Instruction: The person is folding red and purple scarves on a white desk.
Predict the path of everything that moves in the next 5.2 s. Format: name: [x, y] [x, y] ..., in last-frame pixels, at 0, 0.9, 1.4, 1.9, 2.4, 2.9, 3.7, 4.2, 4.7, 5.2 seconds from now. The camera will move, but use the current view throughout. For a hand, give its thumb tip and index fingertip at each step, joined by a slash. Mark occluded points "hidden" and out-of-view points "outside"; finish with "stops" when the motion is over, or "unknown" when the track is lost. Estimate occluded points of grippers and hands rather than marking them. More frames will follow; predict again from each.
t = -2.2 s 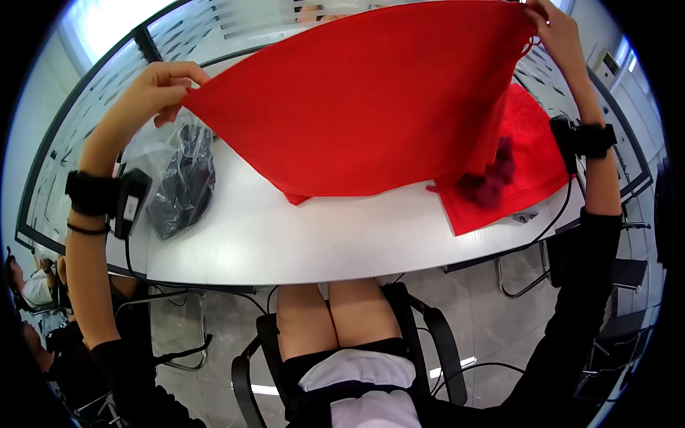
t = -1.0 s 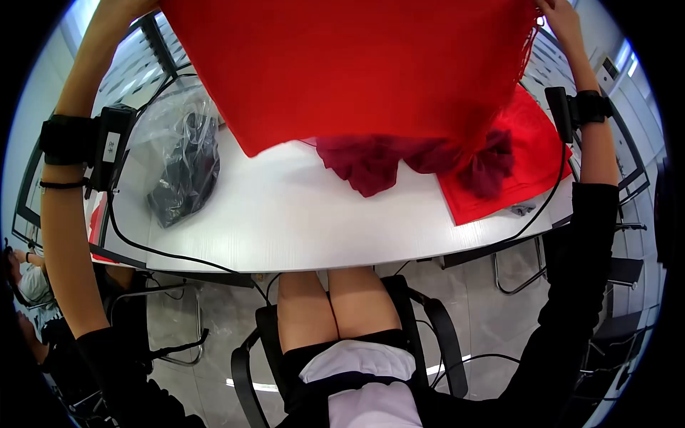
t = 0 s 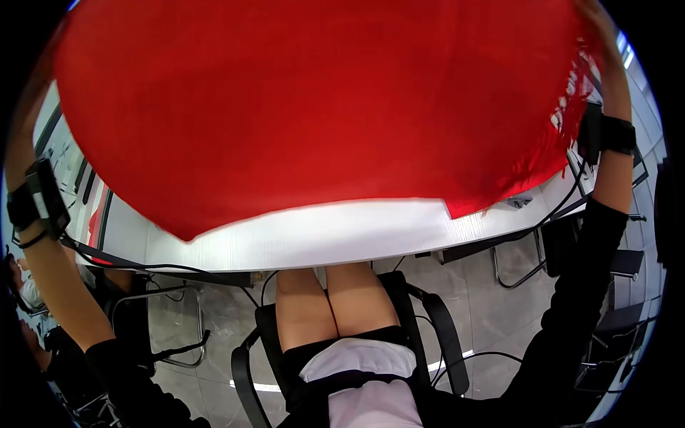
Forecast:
red fringed scarf: [321, 107] [339, 165] [348, 153] [349, 155] [349, 155] [347, 158] [346, 155] [340, 156] [336, 162] [335, 163]
right hand: outside [356, 136]/[356, 135] [364, 154]/[366, 151] [365, 165]/[361, 154] [365, 168]/[361, 158] [361, 173]/[359, 160] [355, 169]/[356, 161] [357, 178]/[358, 171] [355, 182]/[358, 175] [355, 184]/[357, 176]

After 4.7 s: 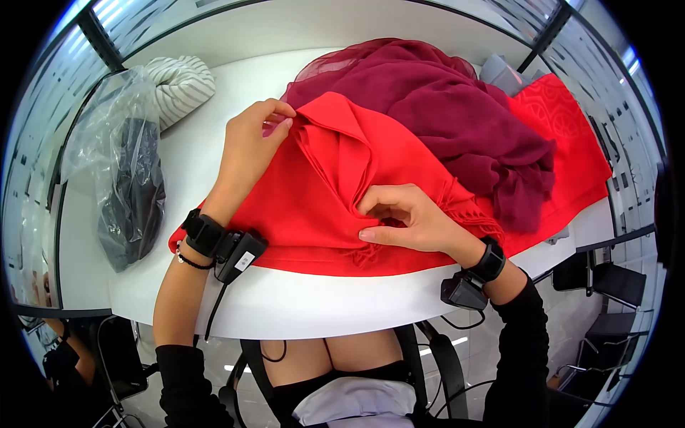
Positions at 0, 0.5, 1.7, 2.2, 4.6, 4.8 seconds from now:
red fringed scarf: [332, 198] [331, 199] [352, 190] hidden hidden hidden
left hand: [286, 122]/[289, 113] [290, 118]/[289, 111] [188, 71]/[204, 67] unknown
right hand: [363, 240]/[367, 225] [362, 242]/[366, 227] [470, 108]/[470, 86] unknown

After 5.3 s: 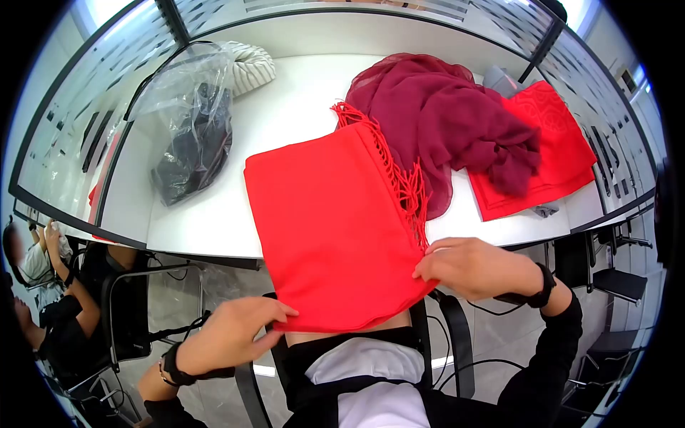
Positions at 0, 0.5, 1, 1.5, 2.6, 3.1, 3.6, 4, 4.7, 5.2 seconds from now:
red fringed scarf: [334, 227] [320, 178] [318, 173] [330, 191] [335, 179] [332, 170] [271, 173] [52, 315] hidden hidden
left hand: [276, 327]/[278, 316] [247, 156]/[241, 154] [241, 162]/[244, 149] [277, 275]/[294, 226] [301, 171]/[299, 139] [330, 197]/[343, 174] [227, 159]/[235, 147] [44, 319]/[42, 329] [60, 236]/[57, 229] [361, 178]/[359, 144]
right hand: [440, 276]/[428, 270] [367, 126]/[364, 119] [362, 116]/[359, 107] [379, 267]/[352, 222] [365, 168]/[378, 167] [384, 180]/[396, 186] [410, 179]/[413, 183] [409, 186]/[412, 190] [414, 177]/[417, 169] [398, 132]/[401, 135]

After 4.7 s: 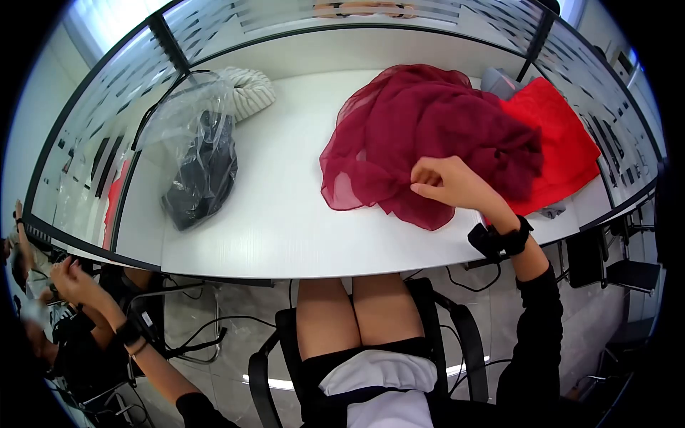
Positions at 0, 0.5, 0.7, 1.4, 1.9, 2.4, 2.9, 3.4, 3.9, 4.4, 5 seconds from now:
sheer purple scarf: [428, 137] [440, 126] [436, 125] [427, 122] [412, 111] [417, 112] [416, 107] [399, 103] [402, 127] [406, 142] [350, 105]
left hand: [76, 260]/[72, 253] [361, 198]/[357, 165] [365, 183]/[365, 158] [313, 144]/[309, 126] [237, 123]/[239, 116] [256, 118]/[256, 103] [340, 158]/[349, 140] [248, 108]/[244, 95] [346, 159]/[350, 139] [374, 161]/[376, 159] [215, 113]/[233, 100]
right hand: [414, 193]/[417, 184] [395, 148]/[399, 151] [402, 129]/[403, 136] [426, 150]/[423, 136] [507, 116]/[498, 110] [551, 105]/[549, 98] [402, 140]/[400, 127] [468, 104]/[461, 99] [408, 150]/[400, 150] [379, 214]/[365, 215] [455, 100]/[450, 88]

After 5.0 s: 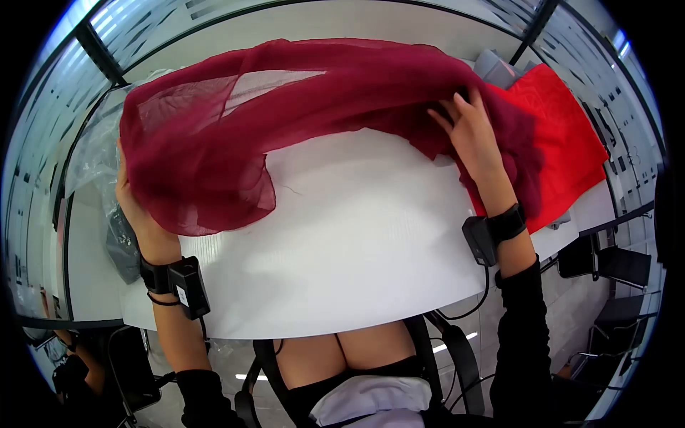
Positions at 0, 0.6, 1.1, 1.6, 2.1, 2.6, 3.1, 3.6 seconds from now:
sheer purple scarf: [310, 102] [302, 114] [348, 175] [354, 191] [344, 195] [343, 179] [339, 179] [338, 189]
left hand: [122, 150]/[143, 126] [82, 180]/[90, 155] [81, 170]/[88, 156] [301, 187]/[298, 136] [294, 187]/[288, 179] [243, 150]/[228, 124] [230, 148]/[220, 149] [232, 151]/[248, 143]
right hand: [458, 95]/[448, 77] [546, 98]/[544, 85] [515, 92]/[507, 72] [422, 199]/[395, 145] [426, 194]/[410, 176] [443, 135]/[444, 117] [457, 119]/[471, 115] [436, 162]/[438, 136]

